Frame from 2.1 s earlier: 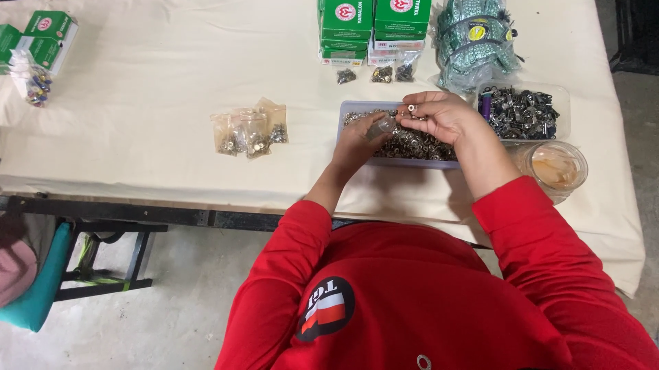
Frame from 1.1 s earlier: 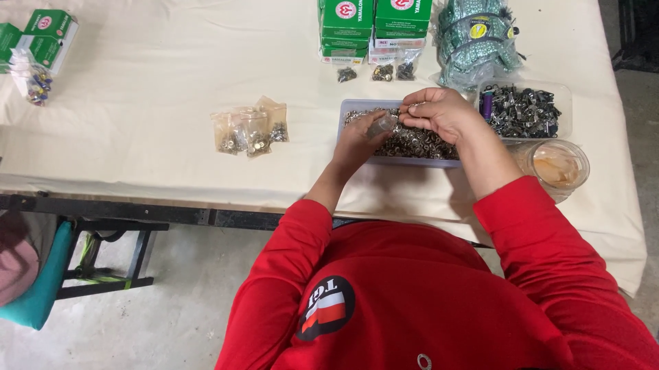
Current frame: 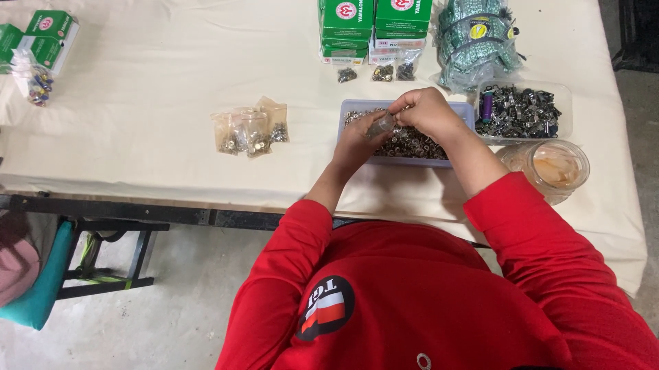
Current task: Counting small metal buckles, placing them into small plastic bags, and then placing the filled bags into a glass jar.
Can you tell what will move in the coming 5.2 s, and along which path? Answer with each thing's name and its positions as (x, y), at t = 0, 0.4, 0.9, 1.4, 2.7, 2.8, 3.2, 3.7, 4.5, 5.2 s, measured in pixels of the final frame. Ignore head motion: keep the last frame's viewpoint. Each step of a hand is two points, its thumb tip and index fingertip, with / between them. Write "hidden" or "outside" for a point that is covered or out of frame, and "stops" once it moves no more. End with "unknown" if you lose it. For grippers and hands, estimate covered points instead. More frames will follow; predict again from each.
right hand: (398, 116)/(391, 107) (410, 112)/(403, 99) (397, 110)/(391, 102) (400, 113)/(393, 104) (404, 112)/(393, 102) (404, 114)/(393, 106) (410, 108)/(404, 97) (398, 117)/(386, 110) (414, 114)/(406, 97) (402, 110)/(389, 100)

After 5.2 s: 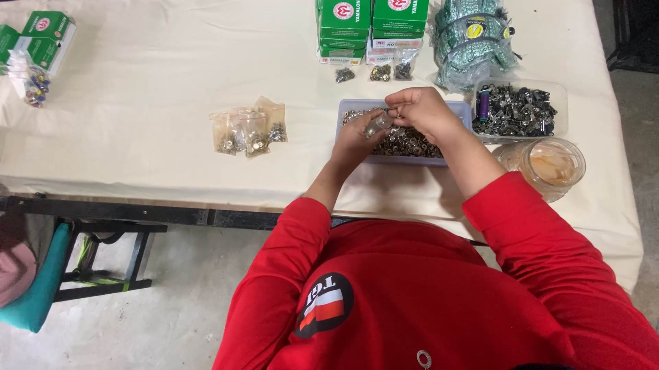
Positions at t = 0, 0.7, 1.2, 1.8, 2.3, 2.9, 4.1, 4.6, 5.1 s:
handful of small metal buckles: hidden hidden hidden hidden (413, 125) (409, 120) (396, 116) (406, 107) (406, 108)
right hand: (399, 109)/(387, 100) (403, 104)/(392, 95) (396, 114)/(371, 102) (396, 146)/(391, 137) (411, 129)/(407, 117) (408, 125)/(401, 113) (399, 113)/(390, 107) (404, 110)/(396, 100) (405, 107)/(399, 95)

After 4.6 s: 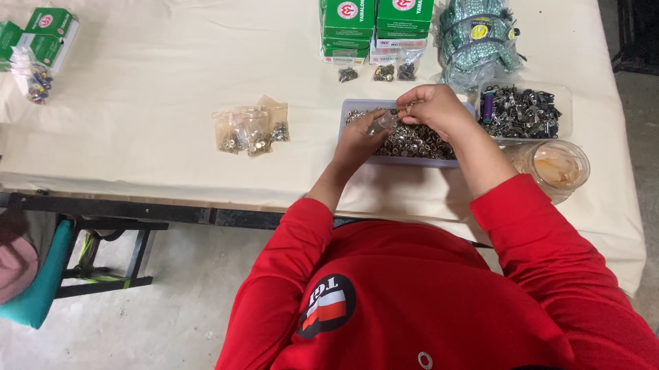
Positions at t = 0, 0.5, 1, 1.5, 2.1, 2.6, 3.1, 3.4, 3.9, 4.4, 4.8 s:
small clear plastic bag: (382, 123) (382, 123) (382, 123) (381, 124) (383, 123) (382, 123) (382, 124) (382, 123) (383, 119) (397, 119) (396, 124)
left hand: (389, 131)/(385, 110) (391, 130)/(385, 110) (391, 131)/(385, 110) (391, 130)/(385, 110) (389, 130)/(385, 110) (390, 130)/(385, 110) (391, 130)/(385, 110) (391, 131)/(385, 110) (391, 127)/(386, 108) (400, 138)/(403, 116) (403, 141)/(406, 121)
right hand: (408, 110)/(399, 100) (409, 107)/(403, 95) (397, 115)/(387, 105) (413, 106)/(407, 93) (403, 113)/(391, 98) (403, 113)/(391, 101) (412, 100)/(405, 91) (410, 76)/(386, 79) (397, 119)/(396, 117) (401, 98)/(400, 96) (398, 109)/(397, 113)

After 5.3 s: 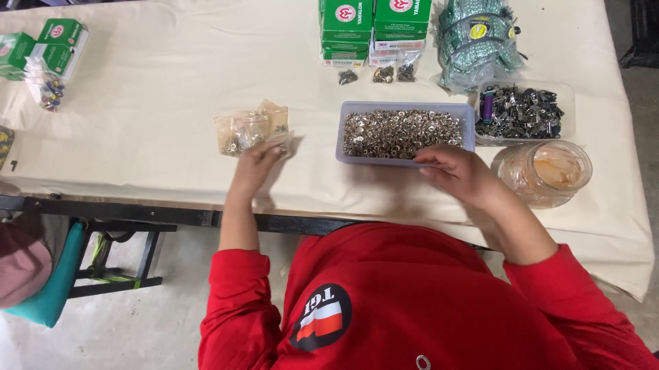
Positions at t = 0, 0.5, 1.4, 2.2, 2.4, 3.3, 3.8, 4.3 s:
small clear plastic bag: (282, 147) (231, 146) stops
small clear plastic bag: hidden hidden hidden (476, 153) (430, 153) (402, 150) (400, 162) hidden
left hand: (284, 155)/(287, 149) (233, 159)/(228, 144) (256, 130)/(224, 109) (412, 156)/(409, 117) (429, 172)/(425, 155) (401, 157)/(398, 156) (398, 166)/(397, 162) (397, 188)/(404, 178)
right hand: (424, 171)/(416, 159) (598, 149)/(599, 146) (579, 156)/(569, 149) (502, 137)/(494, 137) (449, 138)/(446, 139) (427, 153)/(423, 137) (408, 170)/(402, 163) (396, 178)/(402, 206)

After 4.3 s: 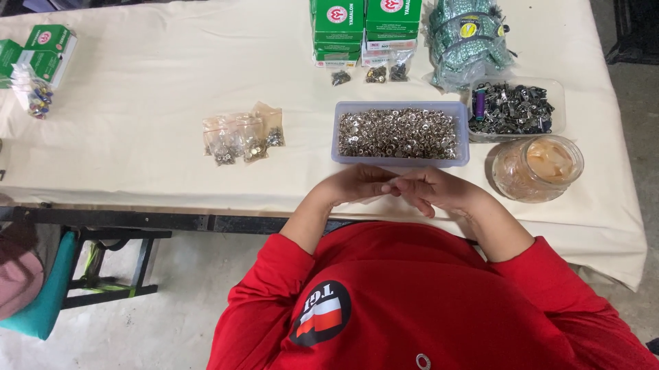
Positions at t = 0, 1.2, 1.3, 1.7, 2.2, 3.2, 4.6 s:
small clear plastic bag: hidden (363, 138) (355, 125) (371, 125) (372, 126) (376, 129) (375, 131)
left hand: (392, 186)/(399, 176) (371, 137)/(371, 120) (364, 126)/(357, 109) (383, 132)/(373, 110) (382, 135)/(376, 109) (384, 141)/(377, 116) (382, 141)/(378, 116)
right hand: (391, 177)/(397, 204) (410, 149)/(411, 140) (399, 155)/(406, 137) (398, 149)/(399, 135) (410, 131)/(408, 119) (403, 124)/(398, 115) (404, 116)/(398, 106)

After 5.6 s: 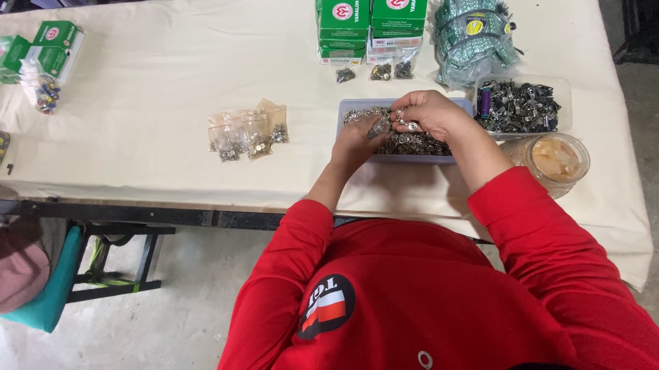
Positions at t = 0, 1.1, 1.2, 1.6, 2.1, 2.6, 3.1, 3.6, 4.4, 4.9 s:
handful of small metal buckles: (406, 121) (408, 116) (411, 115) (408, 114) (395, 114) (400, 111) (392, 112) (402, 108) (398, 118) (392, 112)

